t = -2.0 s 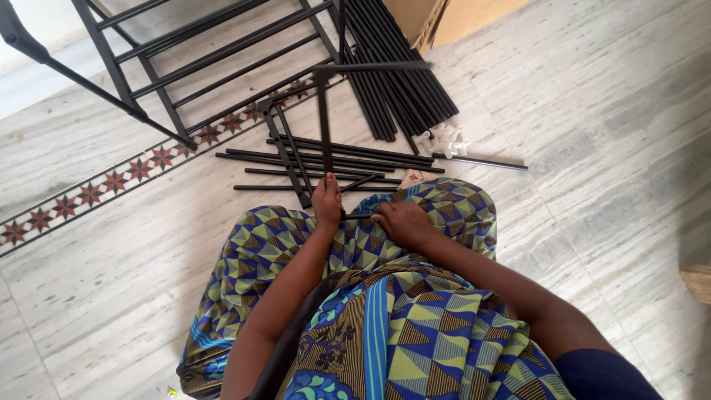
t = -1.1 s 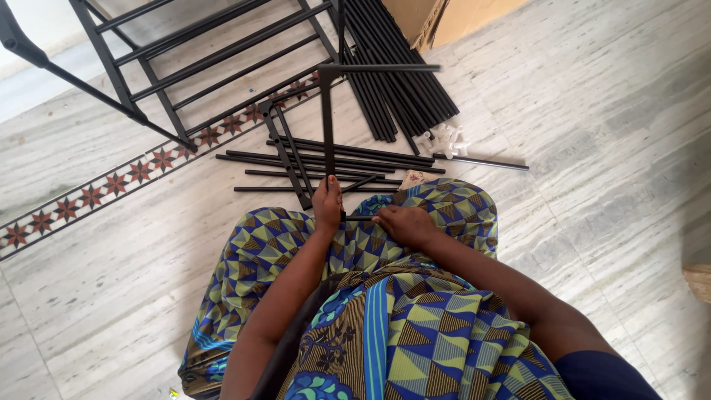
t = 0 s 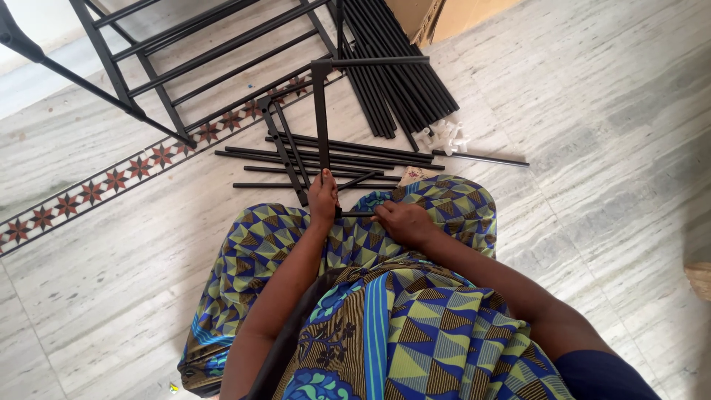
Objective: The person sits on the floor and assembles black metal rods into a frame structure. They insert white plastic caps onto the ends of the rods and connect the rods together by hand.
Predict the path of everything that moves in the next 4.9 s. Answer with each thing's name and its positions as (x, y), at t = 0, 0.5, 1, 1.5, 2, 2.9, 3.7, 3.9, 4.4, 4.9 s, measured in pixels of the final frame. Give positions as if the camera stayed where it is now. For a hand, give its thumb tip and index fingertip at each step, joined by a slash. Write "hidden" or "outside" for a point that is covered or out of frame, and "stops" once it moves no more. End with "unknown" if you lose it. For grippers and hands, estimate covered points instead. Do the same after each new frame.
black plastic side bracket: (322, 136) (317, 138) (333, 135) (333, 135) (341, 142) (307, 136) (301, 144) stops
short black rod: (384, 214) (383, 210) (385, 216) (382, 215) (380, 228) (381, 216) (394, 187) (393, 188) (387, 191) (381, 192)
short black rod: (378, 61) (364, 58) (405, 72) (411, 76) (429, 92) (361, 54) (303, 55) (300, 58) (304, 58) (298, 52)
left hand: (325, 171)/(332, 188) (321, 172)/(330, 188) (332, 177)/(338, 189) (331, 178)/(338, 189) (336, 179)/(341, 191) (313, 173)/(325, 187) stops
right hand: (374, 220)/(378, 213) (374, 217)/(378, 209) (375, 213)/(377, 218) (372, 215)/(377, 215) (365, 221)/(372, 229) (367, 215)/(372, 215) (395, 184)/(398, 181) (391, 189)/(392, 184) (384, 195)/(383, 188) (377, 205)/(382, 182)

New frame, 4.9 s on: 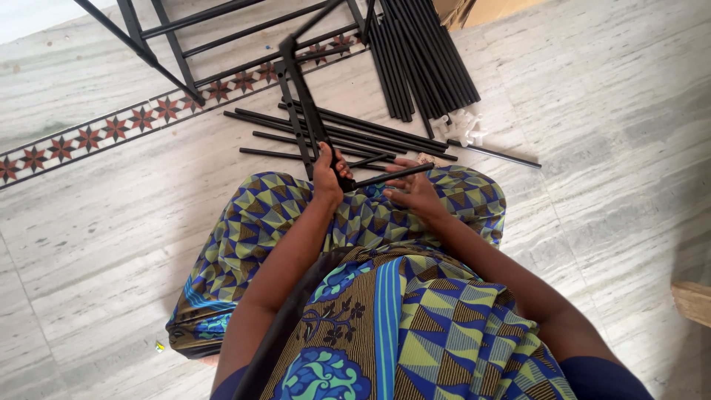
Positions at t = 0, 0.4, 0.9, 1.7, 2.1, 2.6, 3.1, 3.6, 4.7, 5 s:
black plastic side bracket: (312, 114) (312, 108) (354, 109) (365, 118) (363, 120) (374, 141) (336, 192) (353, 163) (358, 150) (359, 152)
short black rod: (394, 176) (392, 180) (383, 203) (372, 205) (379, 206) (394, 207) (389, 205) (384, 203) hidden hidden
short black rod: (323, 13) (340, 5) (442, 56) (473, 92) (462, 93) (487, 121) (441, 211) (455, 177) (472, 152) (482, 149)
left hand: (320, 145)/(337, 159) (317, 141)/(332, 156) (344, 149)/(345, 167) (351, 154)/(349, 164) (350, 154)/(348, 164) (379, 146)/(384, 152) (376, 203)/(364, 192) (368, 168)/(360, 157) (377, 155)/(371, 140) (378, 159)/(371, 141)
right hand: (389, 189)/(396, 165) (469, 137)/(456, 131) (458, 139)/(495, 113) (474, 97)/(489, 98) (453, 91)/(465, 89) (479, 131)/(483, 109) (429, 195)/(435, 221) (438, 183)/(429, 183) (462, 143)/(461, 146) (475, 151)/(483, 134)

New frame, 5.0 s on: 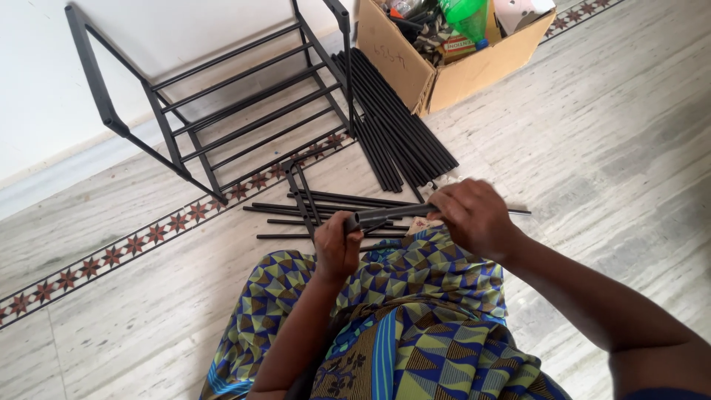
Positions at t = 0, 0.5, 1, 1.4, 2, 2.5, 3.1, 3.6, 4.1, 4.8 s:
black plastic side bracket: (344, 226) (337, 222) (336, 229) (334, 221) (318, 221) (310, 224) (327, 222) (353, 231) (348, 238) (349, 247)
short black rod: hidden (371, 254) (370, 248) (369, 245) (368, 240) (392, 250) (392, 282) (404, 228) (418, 225) hidden
short black rod: (439, 208) (429, 209) (431, 215) (429, 223) (433, 199) (432, 236) (403, 279) (439, 230) (438, 221) (439, 221)
left hand: (359, 228)/(354, 216) (349, 225)/(346, 220) (349, 230)/(345, 219) (344, 228)/(342, 217) (316, 228)/(325, 217) (272, 198)/(294, 199) (302, 188)/(316, 186) (373, 226)/(374, 219) (381, 217)/(375, 223) (390, 220)/(384, 225)
right hand: (432, 210)/(433, 196) (422, 209)/(424, 195) (420, 223)/(429, 207) (420, 225)/(423, 232) (435, 194)/(430, 201) (405, 242)/(400, 234) (405, 284)/(398, 274) (424, 239)/(420, 243) (424, 232)/(420, 234) (431, 225)/(435, 225)

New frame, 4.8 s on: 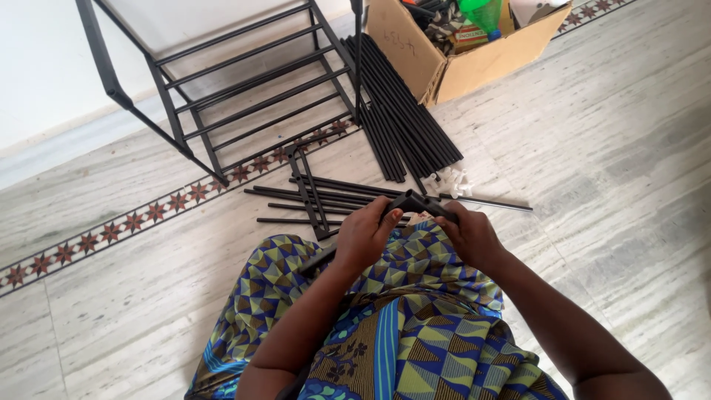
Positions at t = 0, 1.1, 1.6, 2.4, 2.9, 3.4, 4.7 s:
black plastic side bracket: (355, 236) (365, 238) (378, 251) (383, 246) (381, 247) (381, 242) (366, 219)
short black rod: hidden (389, 239) (388, 255) (387, 282) (387, 282) (387, 282) hidden
short black rod: (447, 216) (443, 182) (467, 207) (472, 216) (472, 215) (472, 211) (391, 237)
left hand: (399, 211)/(392, 216) (368, 192)/(381, 201) (401, 221)/(406, 227) (405, 223)/(402, 226) (399, 221)/(400, 234) (390, 222)/(392, 230) (331, 203)/(342, 207)
right hand: (439, 218)/(442, 220) (400, 229)/(400, 222) (440, 206)/(439, 227) (430, 216)/(443, 218) (431, 214)/(443, 211) (440, 211)/(440, 205) (394, 261)/(399, 256)

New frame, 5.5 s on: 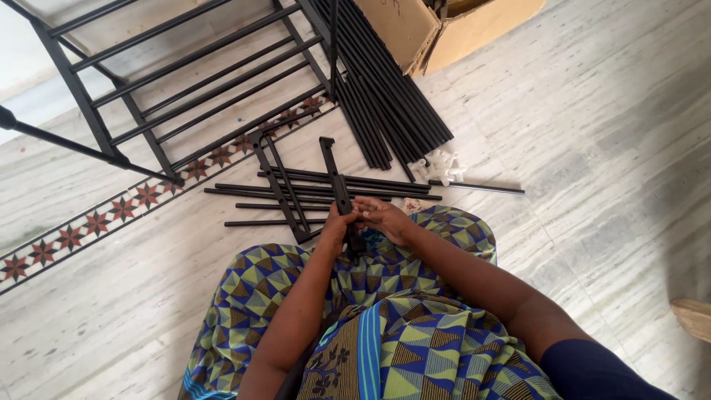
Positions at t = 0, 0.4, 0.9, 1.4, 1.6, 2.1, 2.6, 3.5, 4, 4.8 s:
short black rod: hidden hidden (384, 207) (384, 207) (384, 207) (384, 207) (384, 207) (400, 200) (395, 239) (391, 234)
white plastic connector: hidden hidden (421, 159) (380, 197) (378, 208) (377, 209) (352, 198) (349, 196) (351, 201) (356, 206)
left hand: (357, 208)/(349, 198) (349, 212)/(322, 197) (361, 211)/(341, 192) (368, 209)/(361, 191) (377, 217)/(371, 196) (375, 216)/(374, 197) (352, 200)/(350, 193) (343, 197)/(349, 189) (344, 200)/(352, 194) (351, 205)/(355, 198)
right hand: (364, 212)/(359, 198) (420, 172)/(415, 153) (424, 165)/(425, 157) (393, 202)/(391, 198) (388, 211)/(385, 208) (382, 221)/(382, 218) (407, 184)/(409, 182) (411, 201)/(411, 191) (413, 231)/(411, 216) (407, 231)/(405, 224)

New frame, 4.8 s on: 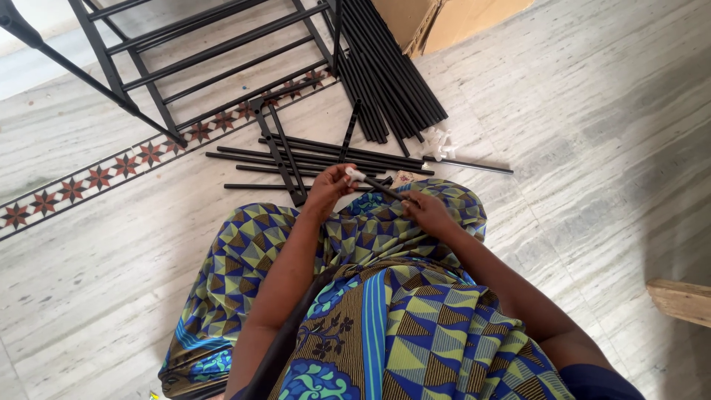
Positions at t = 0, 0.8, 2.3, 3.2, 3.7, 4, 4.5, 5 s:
short black rod: (394, 194) (362, 198) stops
white plastic connector: (354, 174) (348, 168) (314, 141) (289, 127) (304, 134) (297, 137) (282, 119) (274, 119)
long black rod: (345, 150) (345, 150) (451, 96) (408, 184) (439, 193) (407, 207) (403, 197) (387, 196)
left hand: (349, 174)/(354, 167) (344, 170)/(342, 162) (311, 146)/(310, 133) (288, 131)/(285, 110) (295, 141)/(299, 119) (290, 138)/(294, 120) (298, 133)/(290, 108) (288, 139)/(292, 125)
right hand: (405, 202)/(403, 196) (390, 164)/(389, 146) (475, 195)/(476, 181) (447, 224)/(445, 205) (458, 211)/(457, 192) (435, 225)/(422, 215) (419, 223)/(420, 201) (411, 225)/(409, 202)

